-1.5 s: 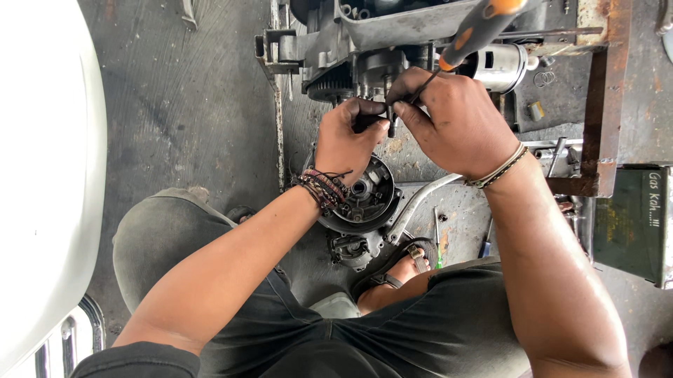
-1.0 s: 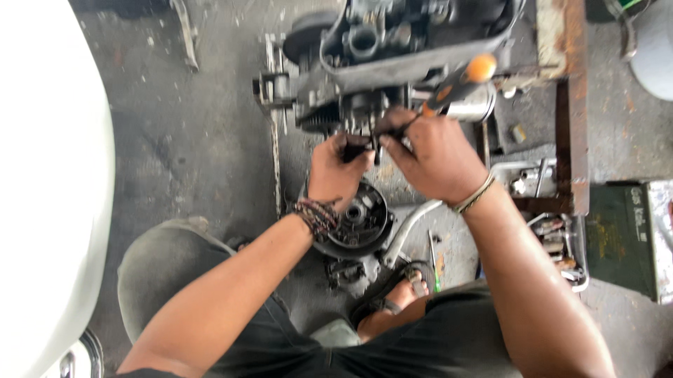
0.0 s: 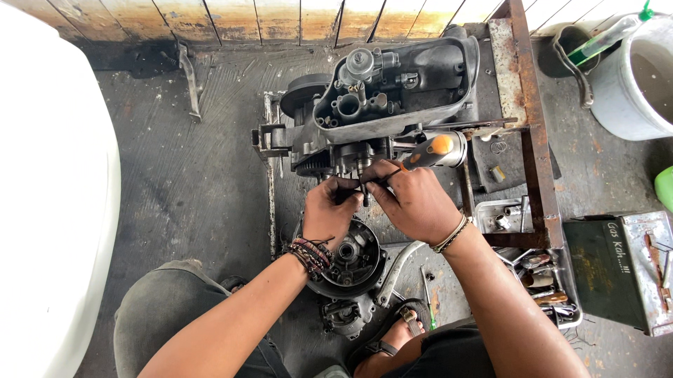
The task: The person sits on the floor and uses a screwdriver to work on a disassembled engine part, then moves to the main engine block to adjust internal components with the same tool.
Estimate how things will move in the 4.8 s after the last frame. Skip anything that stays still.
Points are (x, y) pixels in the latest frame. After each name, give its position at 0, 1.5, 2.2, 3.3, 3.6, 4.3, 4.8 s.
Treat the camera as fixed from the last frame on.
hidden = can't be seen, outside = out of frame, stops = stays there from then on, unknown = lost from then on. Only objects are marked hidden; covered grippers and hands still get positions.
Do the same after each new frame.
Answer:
screwdriver with orange and grey handle: (415, 160) (415, 168) (398, 151) (419, 148) (419, 153) (423, 155) (426, 155)

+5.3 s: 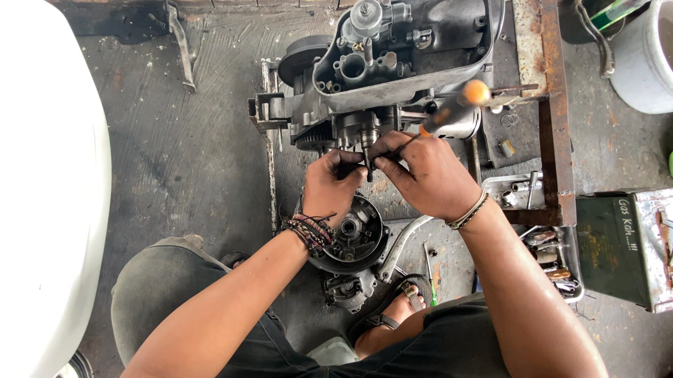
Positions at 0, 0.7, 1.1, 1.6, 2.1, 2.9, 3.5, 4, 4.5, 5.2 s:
screwdriver with orange and grey handle: (432, 124) (436, 124) (433, 131) (434, 126) (439, 133) (443, 137) stops

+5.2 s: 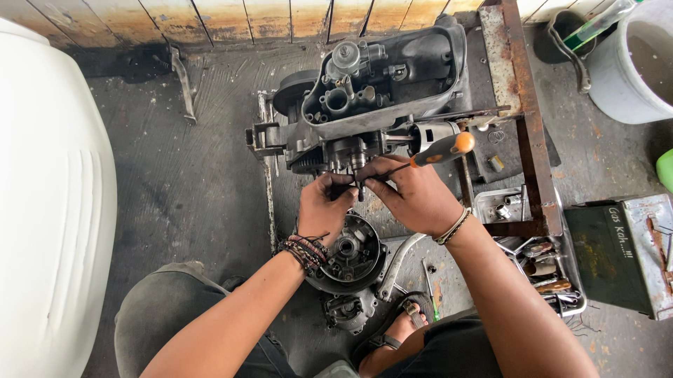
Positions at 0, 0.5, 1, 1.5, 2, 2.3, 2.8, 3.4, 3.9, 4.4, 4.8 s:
screwdriver with orange and grey handle: (423, 159) (423, 158) (421, 156) (413, 157) (401, 158) (402, 164) (403, 154) (405, 157) (410, 151) (399, 152) (413, 147)

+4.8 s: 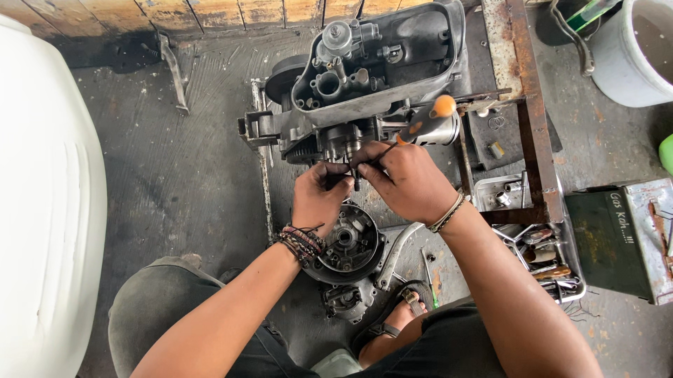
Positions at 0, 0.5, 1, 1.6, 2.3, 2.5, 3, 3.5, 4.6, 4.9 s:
screwdriver with orange and grey handle: (409, 133) (406, 140) (409, 142) (413, 145) (416, 152) (412, 153) (414, 158) stops

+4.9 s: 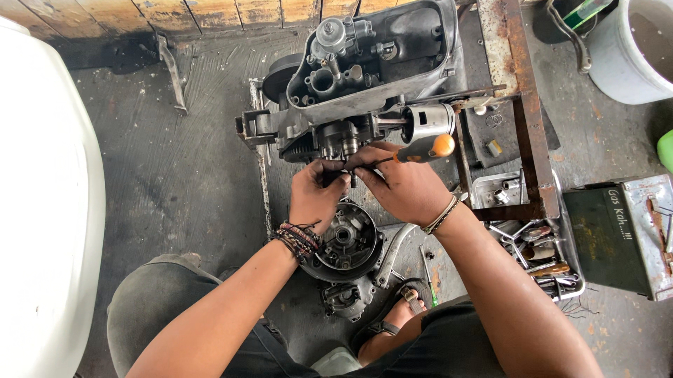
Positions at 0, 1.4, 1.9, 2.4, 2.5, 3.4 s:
screwdriver with orange and grey handle: (406, 154) (382, 143) (372, 127) (399, 128) (402, 131) (413, 147)

